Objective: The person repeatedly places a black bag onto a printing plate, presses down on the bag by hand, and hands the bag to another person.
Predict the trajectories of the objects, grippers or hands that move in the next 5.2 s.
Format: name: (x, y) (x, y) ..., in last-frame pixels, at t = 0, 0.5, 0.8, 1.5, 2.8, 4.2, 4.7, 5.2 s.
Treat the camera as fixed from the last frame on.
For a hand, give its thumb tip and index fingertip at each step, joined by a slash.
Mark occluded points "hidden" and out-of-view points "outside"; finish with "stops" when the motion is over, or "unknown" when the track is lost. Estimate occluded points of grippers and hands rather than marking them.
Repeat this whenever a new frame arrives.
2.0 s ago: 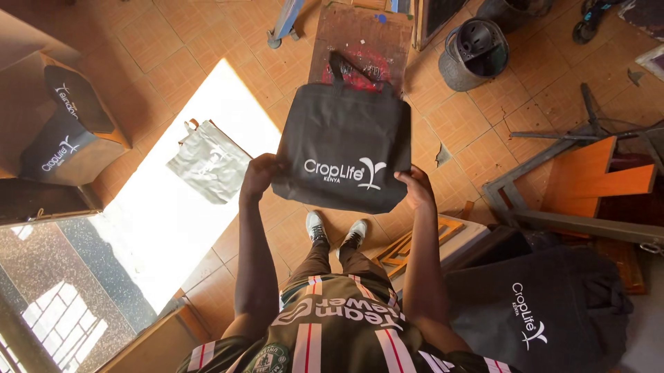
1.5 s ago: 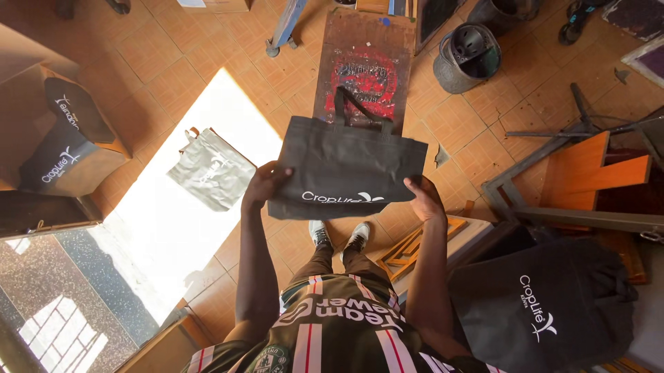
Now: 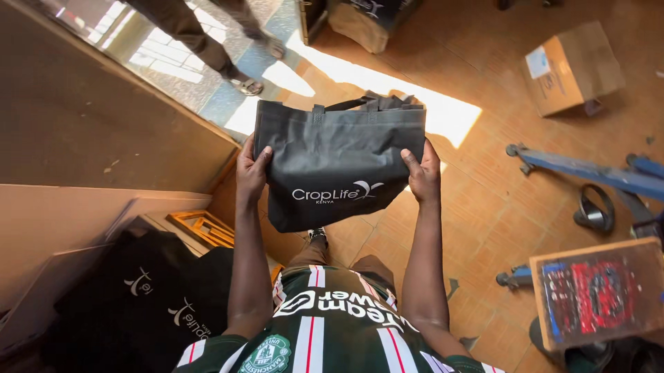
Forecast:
black CropLife tote bag: (338, 166) (302, 119) (294, 103) (234, 1) hidden hidden hidden hidden
black CropLife tote bag: hidden hidden hidden hidden hidden outside (558, 326) (539, 311)
left hand: (268, 146)/(263, 128) (218, 105)/(213, 94) (211, 94)/(210, 89) (270, 139)/(269, 138) (524, 303)/(530, 305) (535, 343)/(529, 316) (552, 284)/(523, 253) (526, 261)/(515, 244)
right hand: (404, 147)/(407, 133) (348, 55)/(349, 51) (338, 36)/(340, 36) (355, 114)/(359, 114) (553, 350)/(553, 349) outside (535, 361)/(532, 362) (534, 359)/(529, 352)

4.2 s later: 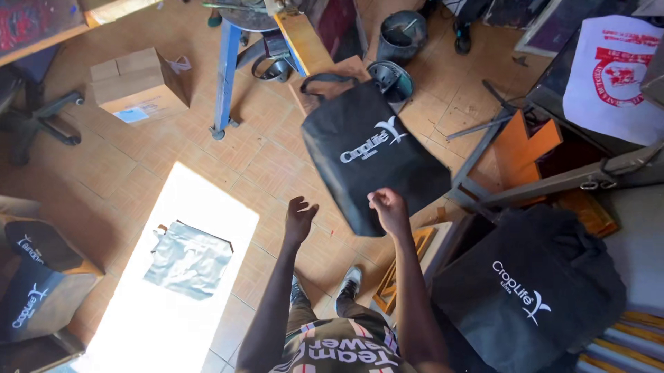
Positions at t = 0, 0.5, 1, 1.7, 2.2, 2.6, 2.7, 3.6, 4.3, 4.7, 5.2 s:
black CropLife tote bag: (373, 153) (306, 179) (286, 202) (275, 229) (287, 239) (283, 254) (262, 263) outside outside outside hidden
left hand: (318, 204)/(303, 198) (260, 191)/(246, 201) (240, 213)/(231, 214) (227, 232)/(226, 229) (233, 256)/(231, 248) (228, 283)/(225, 280) (210, 294)/(208, 293) outside outside outside outside/(133, 371)
right hand: (370, 195)/(371, 196) (356, 182)/(360, 180) (343, 194)/(343, 192) (331, 217)/(333, 214) (348, 227)/(349, 216) (342, 225)/(339, 214) (319, 227)/(317, 218) outside outside outside (139, 321)/(141, 320)

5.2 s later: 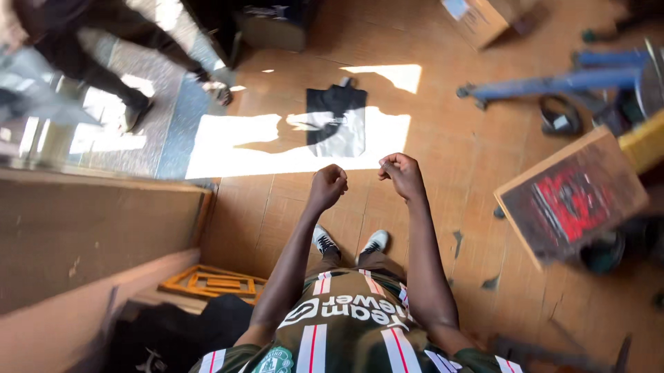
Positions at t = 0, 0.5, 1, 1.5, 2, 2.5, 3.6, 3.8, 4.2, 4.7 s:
left hand: (343, 180)/(346, 180) (482, 231)/(486, 232) (533, 263)/(537, 267) (517, 264)/(523, 267) (537, 277)/(514, 241) (536, 243)/(506, 211) (471, 218)/(472, 210) (483, 219)/(477, 208) (480, 220)/(480, 217) (478, 221)/(472, 214)
right hand: (382, 162)/(381, 162) (514, 225)/(511, 224) (554, 270)/(551, 268) (536, 280)/(535, 275) (574, 313)/(577, 312) (551, 294)/(549, 298) (531, 303)/(542, 300) (541, 302)/(547, 299) (520, 300)/(525, 295) (521, 300)/(526, 294)

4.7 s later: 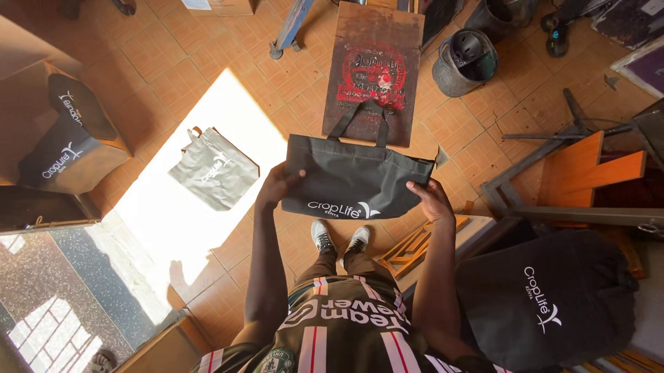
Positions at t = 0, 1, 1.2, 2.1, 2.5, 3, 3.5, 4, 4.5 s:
black CropLife tote bag: (355, 179) outside outside outside outside outside outside hidden hidden
left hand: (308, 173)/(305, 169) (185, 265)/(188, 270) (123, 341)/(144, 337) outside outside outside/(119, 370) (155, 304)/(163, 300) (261, 219)/(269, 222) (318, 190)/(326, 191)
right hand: (408, 184)/(409, 175) (290, 179)/(290, 178) (216, 205)/(222, 209) outside/(5, 309) (18, 311)/(30, 303) (113, 270)/(116, 267) (181, 229)/(185, 228) (304, 171)/(306, 171) (365, 162)/(366, 164)

